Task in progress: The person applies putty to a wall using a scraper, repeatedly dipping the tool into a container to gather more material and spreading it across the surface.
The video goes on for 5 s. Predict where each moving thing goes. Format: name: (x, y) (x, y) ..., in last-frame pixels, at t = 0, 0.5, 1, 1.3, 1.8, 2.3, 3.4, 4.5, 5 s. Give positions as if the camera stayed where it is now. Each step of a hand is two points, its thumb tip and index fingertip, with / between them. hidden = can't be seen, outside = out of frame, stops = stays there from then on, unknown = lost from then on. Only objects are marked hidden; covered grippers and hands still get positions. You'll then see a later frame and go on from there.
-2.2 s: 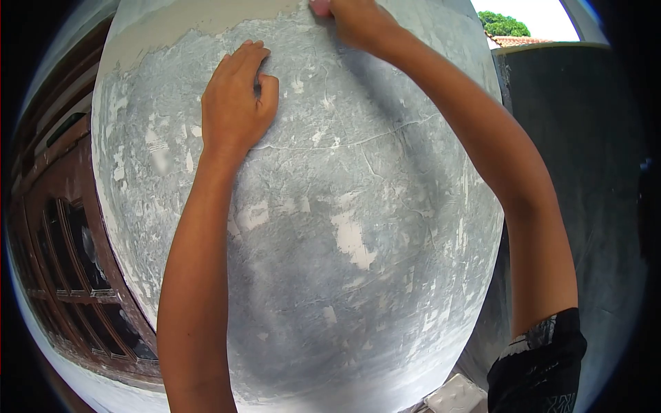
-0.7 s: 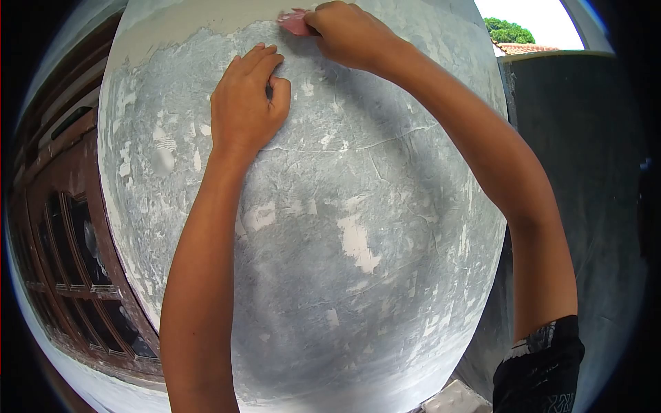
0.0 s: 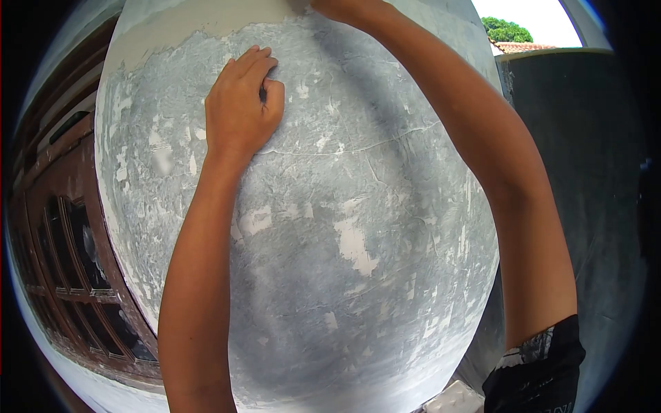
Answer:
pink plastic putty scraper: hidden hidden hidden (285, 8) hidden hidden (329, 10) (319, 26) (330, 18)
right hand: outside outside outside (293, 8)/(300, 15) outside/(305, 13) outside outside/(339, 7) (327, 27)/(332, 34) (343, 29)/(340, 31)

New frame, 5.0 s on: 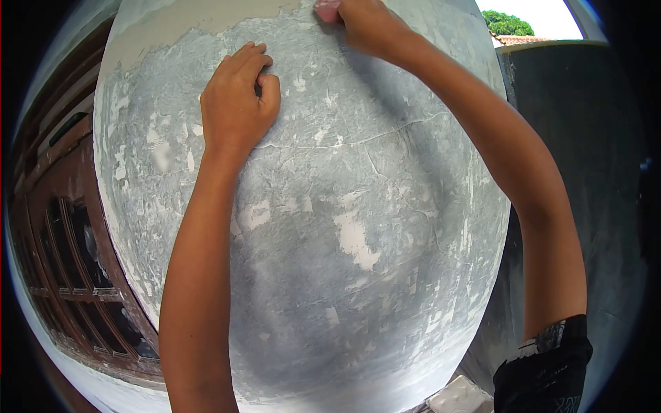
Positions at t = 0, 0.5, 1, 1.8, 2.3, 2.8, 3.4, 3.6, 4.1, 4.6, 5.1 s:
pink plastic putty scraper: (327, 10) (317, 20) (296, 25) hidden hidden hidden hidden (301, 32) (286, 28) (315, 36) (300, 29)
right hand: (340, 21)/(338, 23) (326, 25)/(330, 29) (305, 28)/(310, 32) outside outside outside outside (316, 29)/(319, 33) (301, 29)/(304, 32) (343, 41)/(336, 39) (313, 28)/(322, 33)

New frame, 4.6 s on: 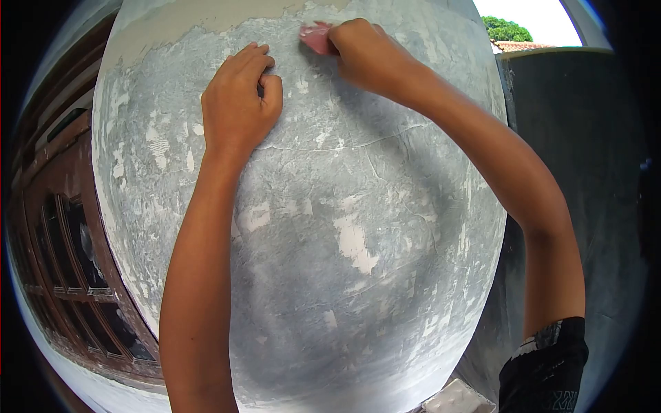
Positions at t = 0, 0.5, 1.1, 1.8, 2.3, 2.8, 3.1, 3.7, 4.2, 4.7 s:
pink plastic putty scraper: (319, 38) (305, 30) (304, 23) (304, 15) (432, 236) (476, 328) (479, 354) (456, 405) outside outside
left hand: (259, 75)/(268, 61) (258, 75)/(268, 61) (258, 76)/(268, 62) (254, 74)/(266, 61) (276, 141)/(291, 111) (438, 330)/(440, 312) (451, 356)/(447, 349) (437, 394)/(435, 391) outside outside
right hand: (347, 44)/(341, 42) (318, 30)/(326, 35) outside/(347, 4) (318, 25)/(316, 24) (436, 253)/(433, 259) (483, 326)/(475, 334) (481, 357)/(478, 361) (455, 407)/(455, 410) outside outside

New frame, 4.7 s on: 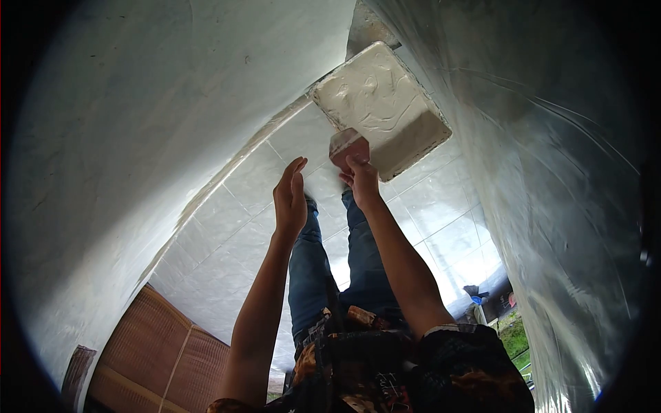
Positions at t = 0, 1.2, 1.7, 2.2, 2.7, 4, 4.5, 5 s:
pink plastic putty scraper: (349, 149) (359, 148) (350, 129) (351, 126) (368, 135) outside hidden hidden
right hand: (347, 160)/(348, 161) (367, 150)/(367, 149) (358, 136)/(357, 130) (358, 134)/(359, 126) (371, 134)/(369, 125) outside unknown

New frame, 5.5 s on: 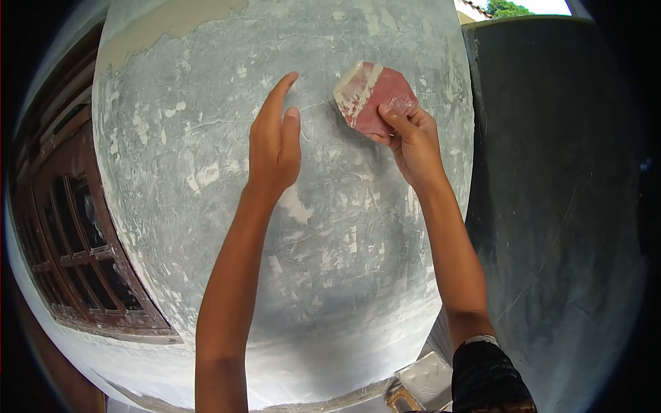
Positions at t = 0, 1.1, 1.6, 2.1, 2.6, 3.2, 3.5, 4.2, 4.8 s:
pink plastic putty scraper: (375, 100) (304, 5) (293, 4) (309, 10) (302, 4) outside outside hidden hidden
left hand: (291, 109)/(293, 76) (270, 38)/(265, 16) (266, 40)/(263, 17) (269, 46)/(266, 20) (266, 47)/(264, 23) (258, 50)/(257, 24) (254, 52)/(251, 27) unknown
right hand: (384, 105)/(375, 98) (317, 8)/(313, 4) (301, 8)/(300, 9) (316, 11)/(318, 14) (312, 10)/(314, 11) outside outside outside outside

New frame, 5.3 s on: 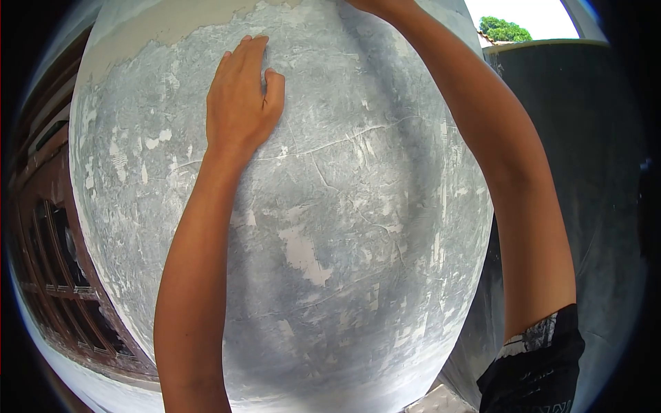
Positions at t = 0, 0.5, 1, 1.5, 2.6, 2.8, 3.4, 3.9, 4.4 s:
right hand: outside outside outside outside (319, 21)/(322, 24) outside outside outside/(359, 1) outside

